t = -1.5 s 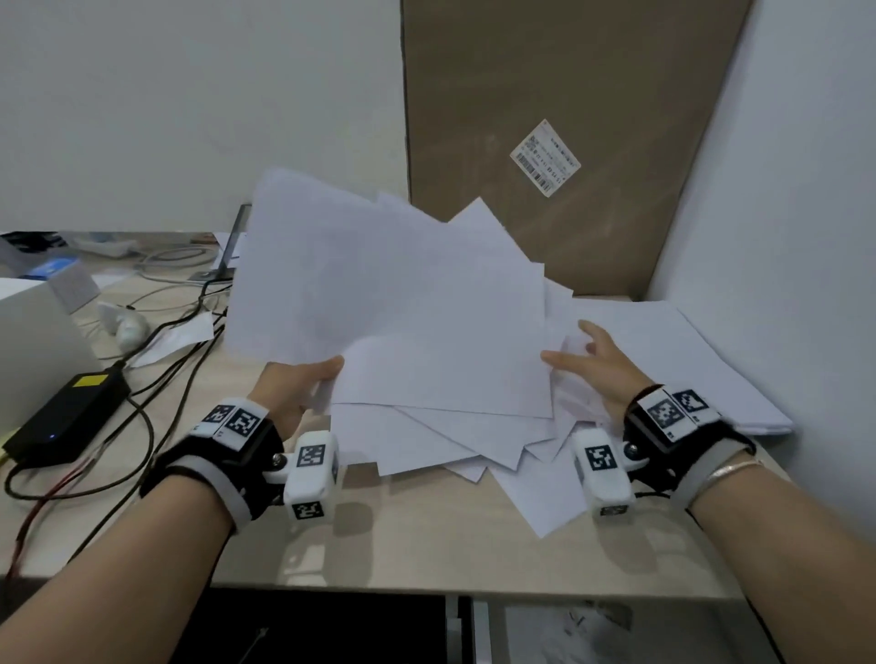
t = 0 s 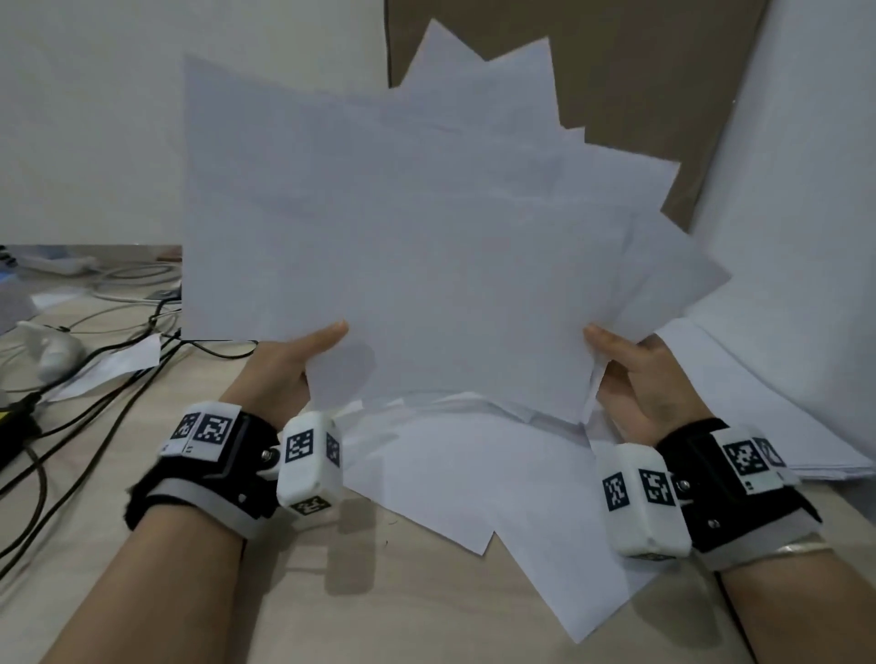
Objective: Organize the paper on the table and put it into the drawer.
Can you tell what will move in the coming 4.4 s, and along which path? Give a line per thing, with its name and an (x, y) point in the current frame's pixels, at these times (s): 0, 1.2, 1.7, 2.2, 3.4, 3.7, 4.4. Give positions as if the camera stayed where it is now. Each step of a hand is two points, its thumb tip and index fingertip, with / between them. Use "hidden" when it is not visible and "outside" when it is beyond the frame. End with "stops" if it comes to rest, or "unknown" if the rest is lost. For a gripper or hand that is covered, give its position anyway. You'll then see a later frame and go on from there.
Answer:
sheaf of white paper: (445, 260) (447, 292) (444, 290) (440, 348) (494, 360) (471, 367) (467, 310)
left hand: (353, 320)/(358, 326) (290, 293)/(324, 297) (360, 353)/(361, 364) (272, 330)/(291, 333) (312, 340)/(324, 331) (399, 367)/(420, 373) (343, 328)/(345, 324)
right hand: (583, 329)/(577, 301) (544, 358)/(535, 332) (532, 351)/(533, 345) (539, 375)/(535, 369) (554, 378)/(543, 375) (534, 359)/(516, 364) (552, 357)/(546, 341)

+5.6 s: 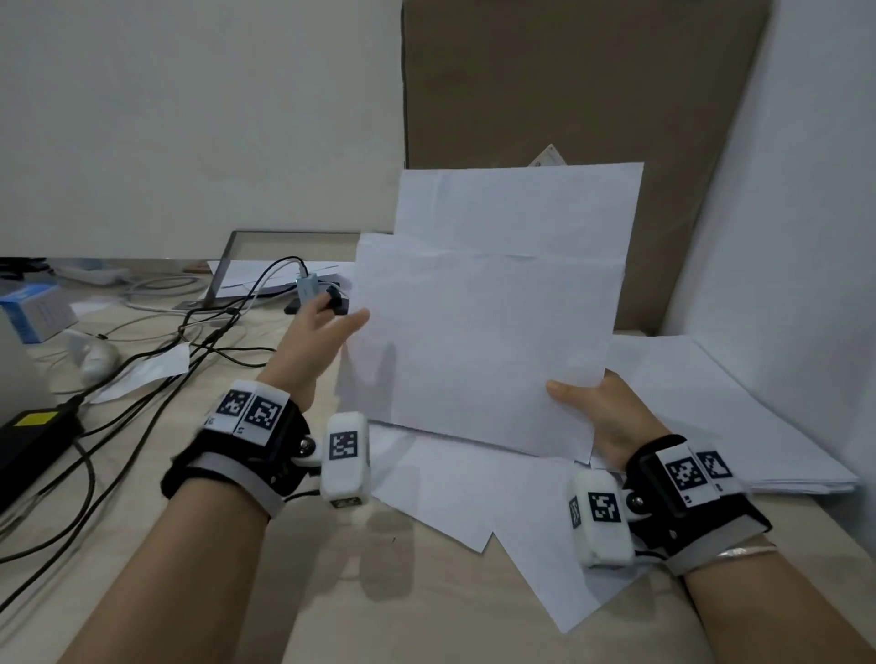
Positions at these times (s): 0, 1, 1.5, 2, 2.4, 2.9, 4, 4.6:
sheaf of white paper: (479, 329) (492, 326) (488, 375) (472, 363) (457, 367) (468, 335) (471, 355) (471, 343)
left hand: (366, 306)/(335, 291) (496, 161)/(481, 168) outside (301, 299)/(311, 305) (342, 355)/(345, 357) (387, 365)/(380, 353) (378, 337)/(372, 324) (379, 378)/(380, 373)
right hand: (546, 387)/(539, 370) (539, 385)/(538, 369) (551, 388)/(546, 379) (560, 379)/(551, 371) (561, 350)/(543, 366) (553, 363)/(550, 361) (561, 373)/(552, 350) (546, 374)/(539, 357)

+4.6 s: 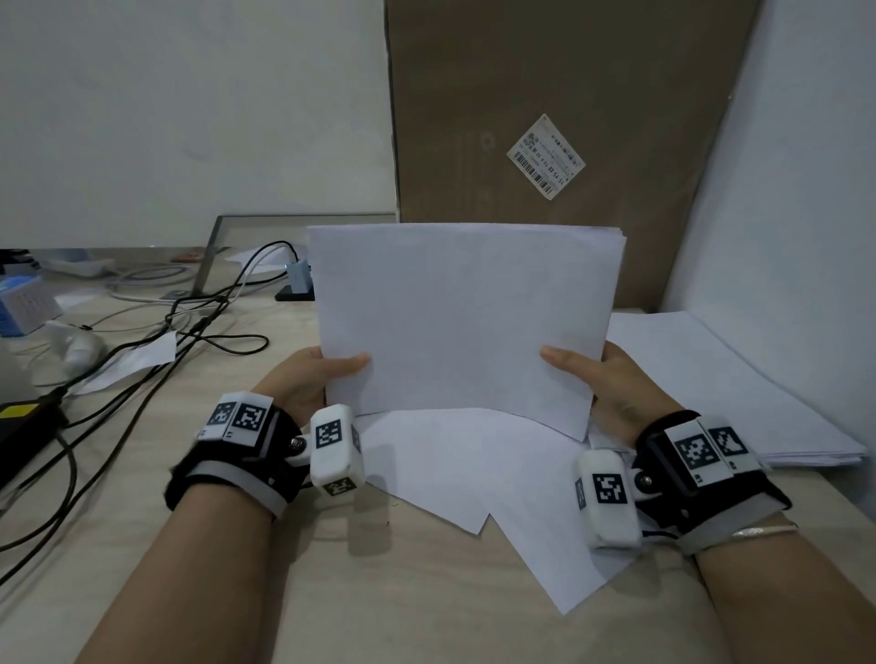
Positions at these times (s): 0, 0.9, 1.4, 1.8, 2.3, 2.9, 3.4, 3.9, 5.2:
sheaf of white paper: (465, 322) (642, 251) (684, 365) (689, 377) (722, 400) stops
few loose white sheets: (486, 465) (486, 465) (486, 465) (486, 465) (504, 462) (516, 502) (471, 565) (479, 602) (559, 473)
left hand: (370, 360)/(372, 355) (370, 342)/(372, 335) (381, 359)/(386, 354) (385, 367)/(392, 367) (407, 439)/(371, 414) (403, 457)/(380, 456) (368, 496)/(350, 483) (413, 496)/(399, 502) (433, 488)/(414, 471)
right hand: (543, 348)/(535, 333) (718, 324)/(738, 330) (728, 413)/(736, 403) (655, 402)/(663, 430) (571, 529)/(603, 509) (548, 603)/(566, 483) (514, 572)/(538, 500) (570, 584)/(592, 537) (651, 453)/(656, 447)

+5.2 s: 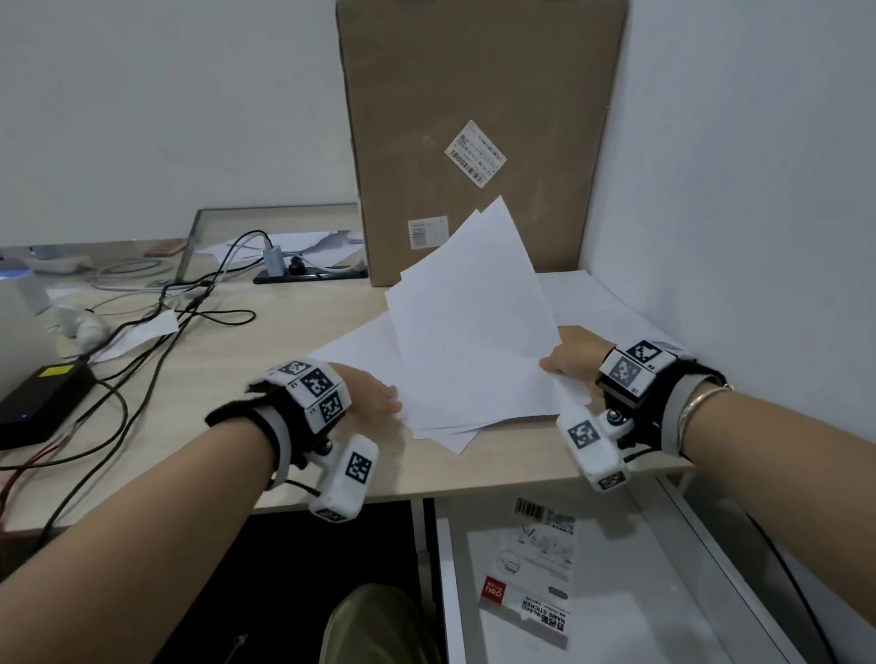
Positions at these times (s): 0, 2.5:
few loose white sheets: (465, 335) (416, 392)
left hand: (400, 391)/(386, 389) (363, 391)/(345, 390)
right hand: (544, 354)/(552, 355) (456, 434)/(457, 419)

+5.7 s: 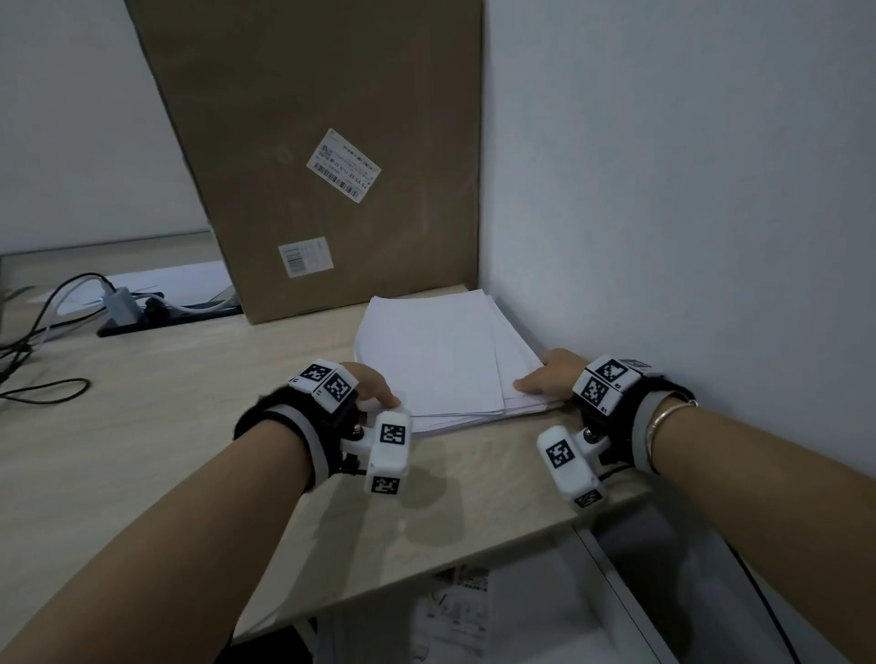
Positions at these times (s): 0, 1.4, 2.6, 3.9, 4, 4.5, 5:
thick stack of white paper: (452, 363) (449, 403) (486, 566) (353, 394) (354, 401) (353, 388) (366, 373)
left hand: (393, 405)/(378, 411) (385, 437)/(372, 436) outside (244, 363)/(247, 327) (246, 369)/(254, 338) (218, 376)/(252, 332) (275, 359)/(247, 354)
right hand: (513, 384)/(540, 374) (531, 409)/(536, 417) (532, 547)/(539, 570) (444, 364)/(458, 321) (454, 374)/(459, 330) (454, 356)/(452, 321) (464, 356)/(471, 350)

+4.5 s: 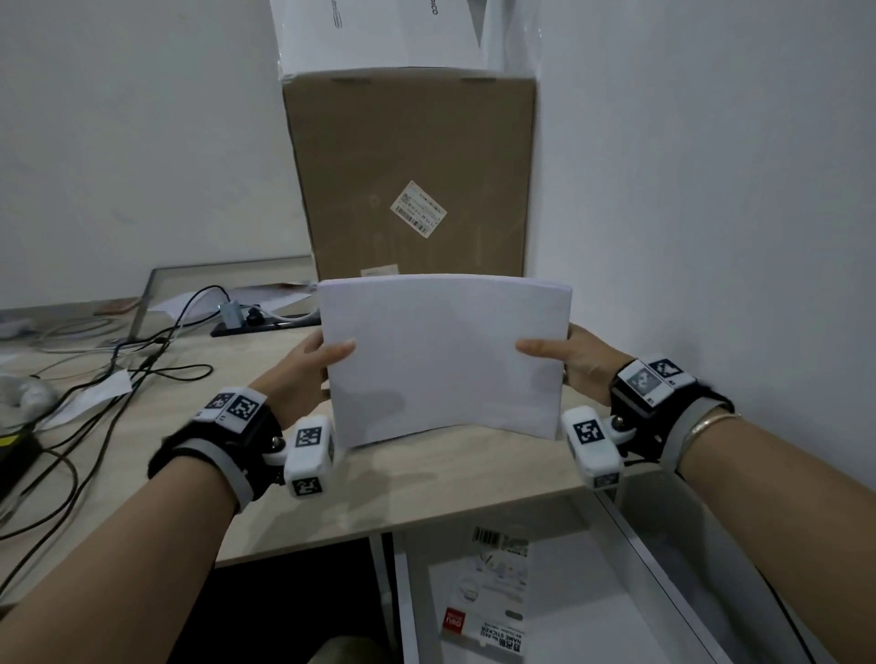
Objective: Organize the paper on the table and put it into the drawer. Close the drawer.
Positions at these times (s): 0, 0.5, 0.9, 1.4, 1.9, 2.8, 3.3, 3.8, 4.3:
thick stack of white paper: (446, 356) (447, 354) (443, 318) (439, 266) (431, 328) (435, 315) (433, 308) (533, 455) outside
left hand: (360, 341)/(364, 324) (376, 344)/(351, 344) (407, 291)/(401, 273) (387, 270)/(384, 277) (401, 340)/(393, 332) (407, 352)/(395, 356) (416, 358)/(411, 363) (460, 544)/(471, 576) outside
right hand: (514, 343)/(509, 323) (518, 349)/(522, 346) (501, 270)/(521, 271) (473, 269)/(480, 255) (467, 350)/(469, 323) (475, 388)/(479, 382) (518, 383)/(510, 362) (648, 508)/(631, 495) outside

